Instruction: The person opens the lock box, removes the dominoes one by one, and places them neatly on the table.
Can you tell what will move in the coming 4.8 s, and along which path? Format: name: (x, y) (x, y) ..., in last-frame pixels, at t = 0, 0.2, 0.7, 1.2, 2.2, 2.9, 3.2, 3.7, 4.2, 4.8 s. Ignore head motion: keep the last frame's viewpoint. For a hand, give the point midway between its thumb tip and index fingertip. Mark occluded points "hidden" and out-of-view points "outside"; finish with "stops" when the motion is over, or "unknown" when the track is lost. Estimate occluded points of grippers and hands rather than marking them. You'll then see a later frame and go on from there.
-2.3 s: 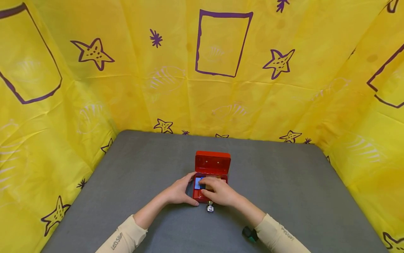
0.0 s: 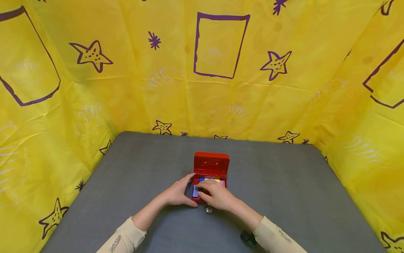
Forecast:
light blue domino: (196, 190) (196, 191) (196, 191) (196, 190) (196, 189) (198, 187) (200, 185) (203, 184) (209, 182) (219, 180)
right hand: (194, 193) (195, 190) (194, 192) (193, 192) (193, 192) (195, 189) (197, 188) (201, 186) (207, 184) (218, 183)

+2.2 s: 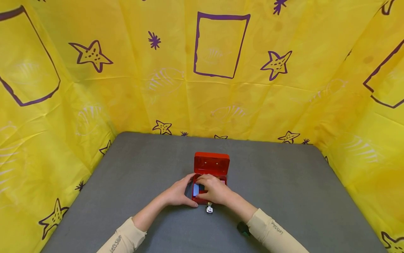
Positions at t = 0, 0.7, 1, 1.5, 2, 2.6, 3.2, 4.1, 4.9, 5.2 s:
light blue domino: (196, 189) (198, 187) (200, 185) (204, 184) (209, 182) (219, 180) (226, 180) (232, 183) (232, 190) (232, 191)
right hand: (193, 192) (195, 189) (197, 188) (202, 186) (207, 185) (218, 183) (224, 182) (231, 186) (230, 192) (230, 194)

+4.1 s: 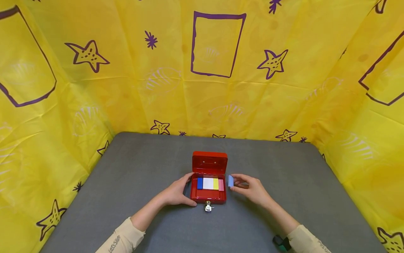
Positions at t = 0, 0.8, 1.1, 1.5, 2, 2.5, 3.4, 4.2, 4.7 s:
light blue domino: (230, 181) (230, 189) (230, 190) stops
right hand: (229, 184) (228, 191) (228, 192) (227, 192) (227, 193) (227, 193) (229, 191) (234, 183) (232, 181)

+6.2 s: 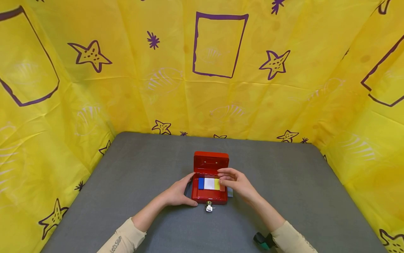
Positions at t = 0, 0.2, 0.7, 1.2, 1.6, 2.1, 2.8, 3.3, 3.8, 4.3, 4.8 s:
right hand: (217, 177) (215, 177) (209, 180) (206, 182) (204, 183) (202, 185) (199, 185) (198, 186) (196, 187) stops

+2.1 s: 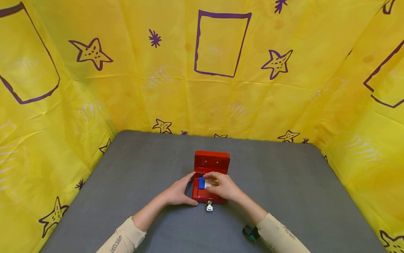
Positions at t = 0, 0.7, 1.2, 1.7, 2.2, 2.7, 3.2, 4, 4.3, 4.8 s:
right hand: (202, 185) (200, 185) (199, 185) stops

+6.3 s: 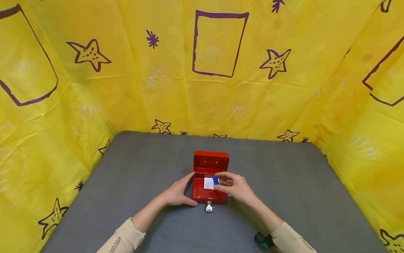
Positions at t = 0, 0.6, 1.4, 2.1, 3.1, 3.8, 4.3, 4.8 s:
dark blue domino: (216, 181) (227, 181) (236, 186) (237, 189) stops
right hand: (213, 183) (224, 183) (233, 187) (233, 191) stops

